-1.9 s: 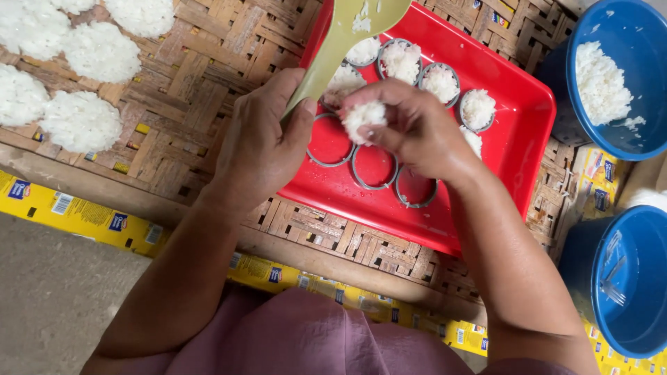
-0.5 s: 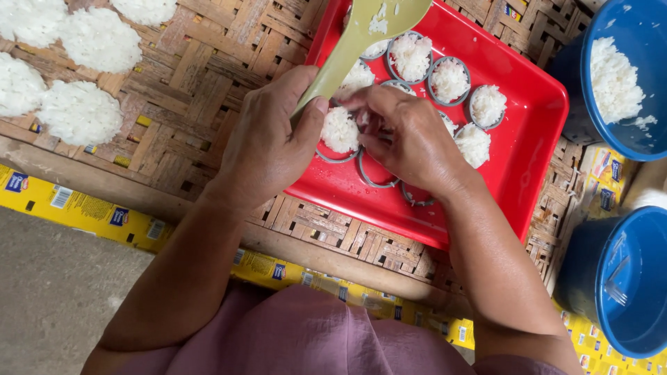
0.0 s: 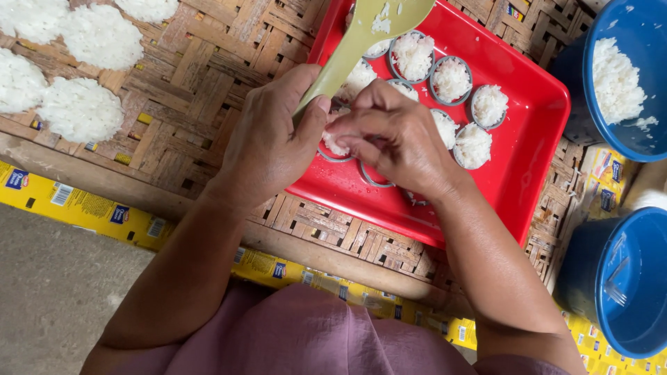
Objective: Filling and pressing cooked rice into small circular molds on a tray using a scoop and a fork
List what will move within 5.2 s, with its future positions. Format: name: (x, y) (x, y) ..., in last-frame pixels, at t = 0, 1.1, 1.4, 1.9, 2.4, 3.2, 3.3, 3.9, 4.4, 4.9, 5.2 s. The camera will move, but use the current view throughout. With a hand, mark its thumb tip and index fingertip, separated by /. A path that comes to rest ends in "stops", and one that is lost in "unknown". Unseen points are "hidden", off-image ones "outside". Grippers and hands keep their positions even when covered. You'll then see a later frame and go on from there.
green plastic rice scoop: (359, 40) (377, 44) (487, 48) outside outside (652, 107) (660, 102) outside (497, 124) (464, 144) (476, 148)
clump of cooked rice: (336, 138) (345, 121) stops
clump of cooked rice: hidden hidden hidden hidden hidden hidden hidden hidden hidden (539, 115) (549, 128)
left hand: (319, 105)/(328, 92) (333, 110)/(346, 86) (429, 119)/(441, 52) (577, 137)/(629, 117) (583, 142)/(628, 120) (577, 145)/(622, 123) (573, 144)/(617, 123) (628, 120)/(636, 122) (432, 161)/(447, 166) (406, 182)/(422, 189) (417, 182)/(401, 213)
right hand: (341, 146)/(331, 132) (375, 112)/(378, 98) (476, 58)/(465, 59) outside outside/(666, 104) (659, 104)/(643, 115) outside/(652, 98) outside (502, 114)/(591, 64) (528, 126)/(528, 108) (504, 132)/(541, 111)

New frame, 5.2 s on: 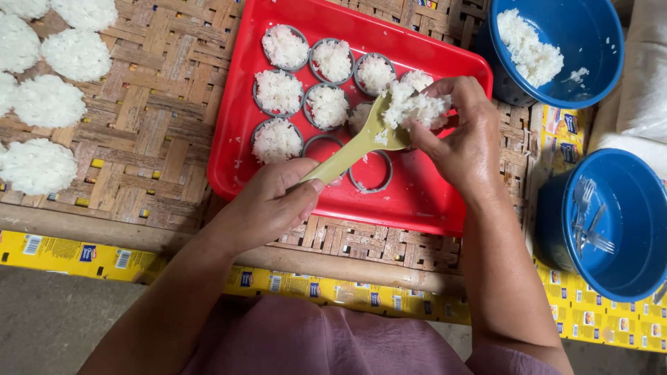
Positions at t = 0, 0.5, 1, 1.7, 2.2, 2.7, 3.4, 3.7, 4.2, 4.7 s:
green plastic rice scoop: (365, 141) (359, 135) (351, 137) (296, 118) (290, 122) (288, 126) (305, 144) (311, 150) (326, 159) (332, 164)
clump of cooked rice: (427, 108) (454, 87) (426, 114) (372, 143) (329, 160) stops
clump of cooked rice: hidden (390, 92) (372, 95) (315, 76) (304, 80) (300, 88) (321, 102) (333, 105) (357, 115) (379, 142)
left hand: (323, 181)/(316, 212) (316, 183)/(306, 211) (315, 185)/(307, 215) (252, 175)/(247, 211) (249, 187)/(270, 185) (252, 178)/(244, 214) (264, 205)/(281, 206) (268, 210)/(285, 206) (282, 222)/(289, 216) (281, 220)/(282, 221)
right hand: (409, 119)/(431, 94) (433, 97)/(456, 68) (389, 129)/(411, 99) (378, 151)/(368, 114) (354, 164)/(327, 152) (349, 160)/(330, 155) (348, 120)/(353, 85) (349, 113)/(341, 83) (361, 114)/(375, 96) (397, 135)/(403, 119)

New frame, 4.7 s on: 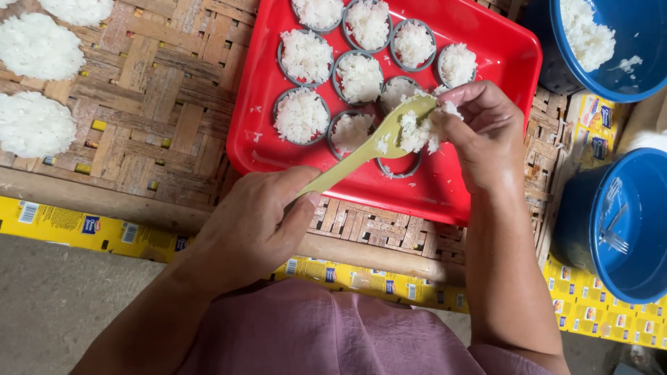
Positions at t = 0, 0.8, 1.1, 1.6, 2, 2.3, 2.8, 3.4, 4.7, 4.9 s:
green plastic rice scoop: (371, 148) (374, 124) (376, 117) (450, 88) (653, 39) (631, 16) (604, 35) outside (562, 40) (466, 73)
clump of cooked rice: (425, 127) (402, 151) (396, 152) (391, 161) stops
left hand: (309, 205)/(309, 206) (309, 190)/(310, 190) (311, 183)/(327, 173) (394, 160)/(402, 144) (537, 112)/(562, 66) (528, 103)/(597, 64) (528, 101)/(581, 68) (530, 93)/(563, 76) (530, 106)/(528, 100) (425, 140)/(438, 116)
right hand: (438, 119)/(448, 101) (429, 167)/(419, 142) (412, 166)/(408, 152) (455, 112)/(436, 112) outside (660, 36)/(659, 33) (613, 47)/(611, 32) outside (559, 63)/(564, 51) (451, 102)/(468, 87)

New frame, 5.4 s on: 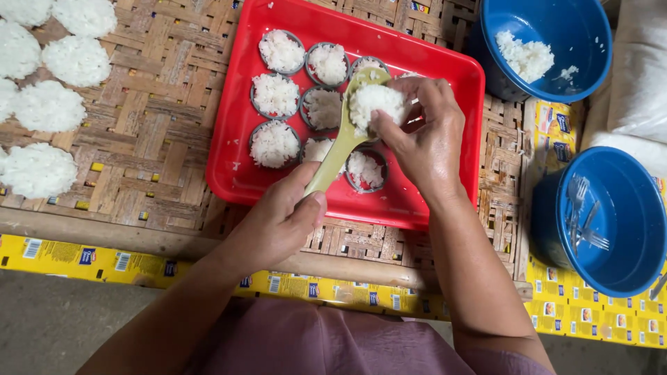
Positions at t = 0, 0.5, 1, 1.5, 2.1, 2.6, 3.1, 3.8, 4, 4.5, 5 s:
green plastic rice scoop: (348, 138) (342, 154) (330, 162) (301, 156) (297, 154) (296, 154) (313, 164) (324, 172) (326, 173) (328, 177) (278, 142)
left hand: (316, 197)/(335, 176) (307, 207)/(324, 202) (283, 212)/(304, 212) (258, 211)/(279, 204) (257, 213)/(273, 208) (256, 214)/(276, 207) (276, 230)/(294, 221) (286, 234)/(299, 229) (289, 233)/(305, 224) (289, 236)/(299, 233) (247, 209)/(263, 204)
right hand: (373, 110)/(395, 88) (373, 151)/(393, 108) (405, 142)/(405, 119) (389, 172)/(370, 152) (385, 173)/(385, 149) (391, 167)/(385, 157) (376, 153)/(389, 131) (392, 136)/(387, 111) (394, 141)/(376, 129) (376, 138)/(372, 122) (360, 152)/(356, 119)

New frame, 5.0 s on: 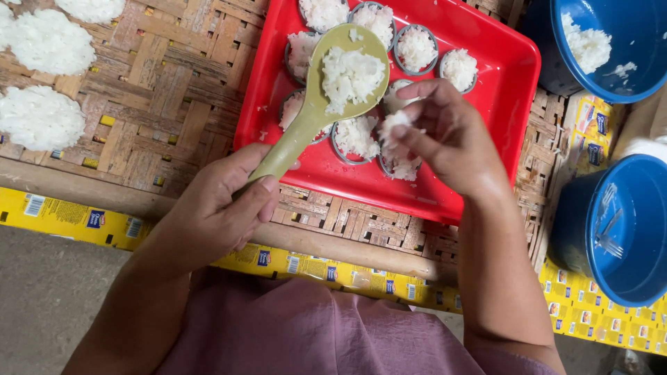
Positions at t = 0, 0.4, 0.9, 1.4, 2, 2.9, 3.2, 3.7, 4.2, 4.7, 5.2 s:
green plastic rice scoop: (314, 115) (309, 109) (302, 105) (305, 107) (319, 121) (326, 127) (325, 120) (286, 88) (279, 87) (275, 79) (270, 71)
left hand: (272, 187)/(289, 183) (269, 184)/(272, 190) (265, 180)/(281, 168) (267, 184)/(277, 185) (279, 193)/(302, 174) (284, 195)/(298, 194) (277, 193)/(289, 194) (242, 173)/(268, 147) (241, 166)/(267, 139) (238, 162)/(256, 156) (240, 157)/(258, 136)
right hand: (398, 134)/(399, 96) (381, 139)/(377, 130) (384, 163)/(372, 149) (424, 109)/(407, 108) (373, 88)/(372, 46) (409, 83)/(397, 61) (416, 59)/(421, 30) (403, 58)/(378, 74) (342, 125)/(328, 105) (340, 113)/(333, 93) (337, 75)/(331, 54)

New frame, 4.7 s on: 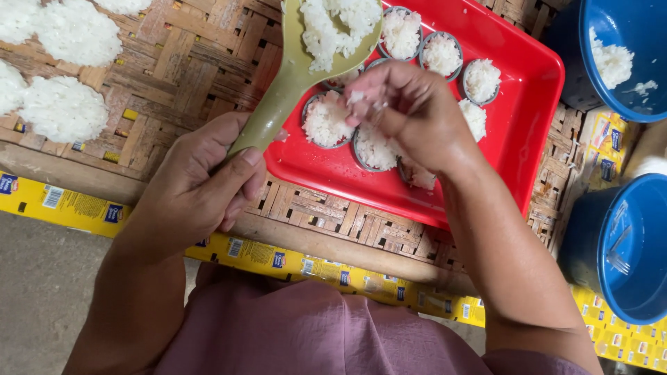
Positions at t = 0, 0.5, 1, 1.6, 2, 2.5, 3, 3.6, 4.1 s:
green plastic rice scoop: (295, 77) (291, 69) (355, 47) (646, 57) (631, 64) stops
left hand: (255, 160)/(273, 154) (257, 155)/(276, 135) (324, 143)/(337, 69) (385, 36)/outside (306, 19)/outside (328, 20)/outside (335, 16)/outside (336, 20)/outside (327, 20)/outside
right hand: (358, 114)/(353, 94) (356, 76)/(351, 55) (401, 43)/(376, 63) (664, 37)/(655, 44) outside (624, 198)/(651, 219) (630, 207)/(646, 196) (639, 202)/(638, 196) (615, 195)/(603, 215)

